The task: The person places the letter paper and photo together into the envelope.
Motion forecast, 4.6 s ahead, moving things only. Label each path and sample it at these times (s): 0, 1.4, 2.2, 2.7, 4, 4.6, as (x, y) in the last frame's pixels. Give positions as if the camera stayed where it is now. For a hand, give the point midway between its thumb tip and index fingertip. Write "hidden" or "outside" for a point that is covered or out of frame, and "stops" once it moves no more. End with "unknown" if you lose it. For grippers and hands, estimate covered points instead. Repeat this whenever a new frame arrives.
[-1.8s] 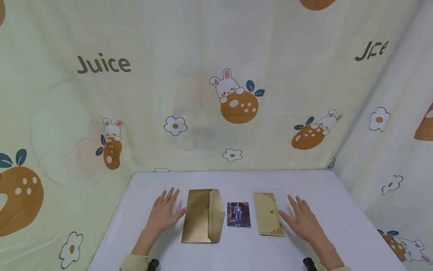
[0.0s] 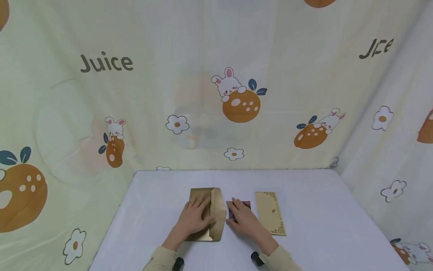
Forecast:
photo of a person: (240, 213) (240, 213) (240, 214) (240, 213) (232, 209) (221, 212)
left hand: (219, 204) (216, 213) stops
right hand: (234, 208) (226, 212) (246, 204) (253, 204) (249, 197) (237, 198)

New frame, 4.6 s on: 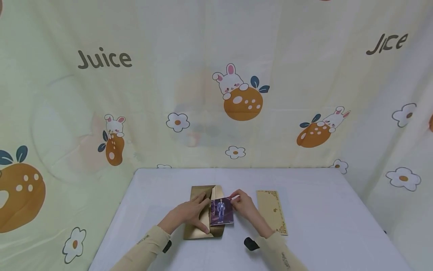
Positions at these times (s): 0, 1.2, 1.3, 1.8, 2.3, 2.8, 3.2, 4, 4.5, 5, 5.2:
photo of a person: (222, 211) (209, 214) (209, 214) hidden hidden hidden hidden hidden hidden hidden hidden
folded beige letter paper: (271, 212) (271, 212) (271, 212) (271, 212) (271, 212) (271, 212) (271, 212) (273, 210) (266, 204) (243, 208) (235, 208)
right hand: (238, 198) (218, 200) (217, 200) (222, 194) (243, 195) (276, 201) (279, 201) (287, 201) (281, 197) (258, 199) (250, 199)

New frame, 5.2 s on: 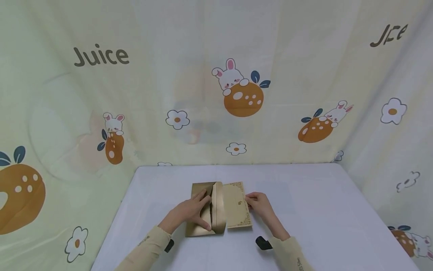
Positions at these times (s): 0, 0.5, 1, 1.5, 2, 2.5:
folded beige letter paper: (236, 205) (224, 204) (220, 207) (212, 208) (211, 212) hidden
right hand: (252, 196) (241, 196) (237, 198) (227, 196) (220, 197) (221, 198)

